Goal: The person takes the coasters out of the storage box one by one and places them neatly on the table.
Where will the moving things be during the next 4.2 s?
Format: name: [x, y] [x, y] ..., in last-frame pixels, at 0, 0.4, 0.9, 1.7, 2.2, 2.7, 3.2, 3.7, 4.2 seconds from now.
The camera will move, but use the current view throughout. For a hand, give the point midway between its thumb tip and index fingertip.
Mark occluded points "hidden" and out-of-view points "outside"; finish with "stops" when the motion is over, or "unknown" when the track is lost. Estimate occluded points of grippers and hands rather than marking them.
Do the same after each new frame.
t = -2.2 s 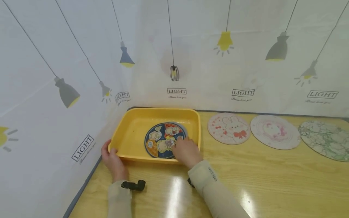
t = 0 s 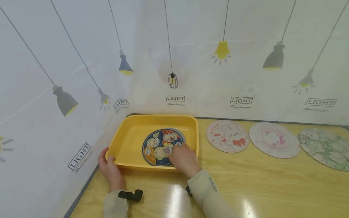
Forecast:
right hand: [173, 154] [171, 151] [173, 152] [172, 148] [171, 148] [173, 150] [172, 140] [172, 140] [172, 144]

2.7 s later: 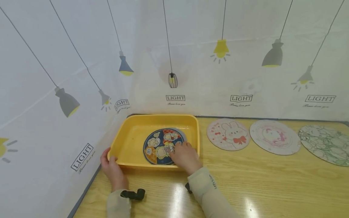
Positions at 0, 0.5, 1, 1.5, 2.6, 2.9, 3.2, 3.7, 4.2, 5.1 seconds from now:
dark blue cartoon coaster: [162, 147] [162, 147] [159, 146] [159, 145] [162, 146] [164, 144] [167, 143] [166, 136] [168, 134] [186, 139]
right hand: [174, 149] [172, 140] [173, 139] [173, 143] [175, 143] [176, 141] [178, 136] [181, 132] [185, 132] [205, 137]

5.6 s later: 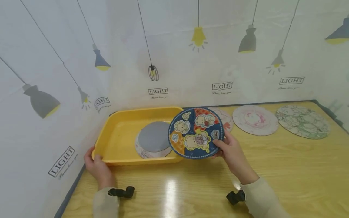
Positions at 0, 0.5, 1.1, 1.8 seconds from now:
dark blue cartoon coaster: [196, 133] [215, 136] [235, 135] [263, 132]
right hand: [212, 131] [232, 134] [252, 137] [279, 138]

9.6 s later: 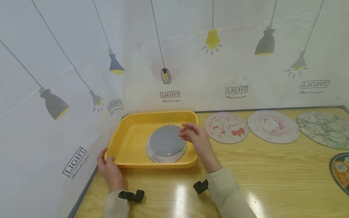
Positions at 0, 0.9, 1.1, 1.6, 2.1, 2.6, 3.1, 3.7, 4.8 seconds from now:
right hand: [185, 126] [175, 136] [175, 136] [176, 141] [179, 149] [175, 138] [171, 140] [173, 139] [178, 132]

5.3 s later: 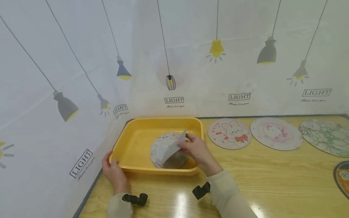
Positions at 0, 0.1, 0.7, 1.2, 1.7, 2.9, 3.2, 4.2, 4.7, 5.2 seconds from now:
plain gray round coaster: [174, 149] [174, 149] [178, 149] [184, 143] [207, 144] [222, 155] [233, 154] [267, 159] [284, 162] [297, 164]
right hand: [180, 137] [178, 140] [184, 145] [193, 141] [213, 143] [236, 160] [248, 162] unknown

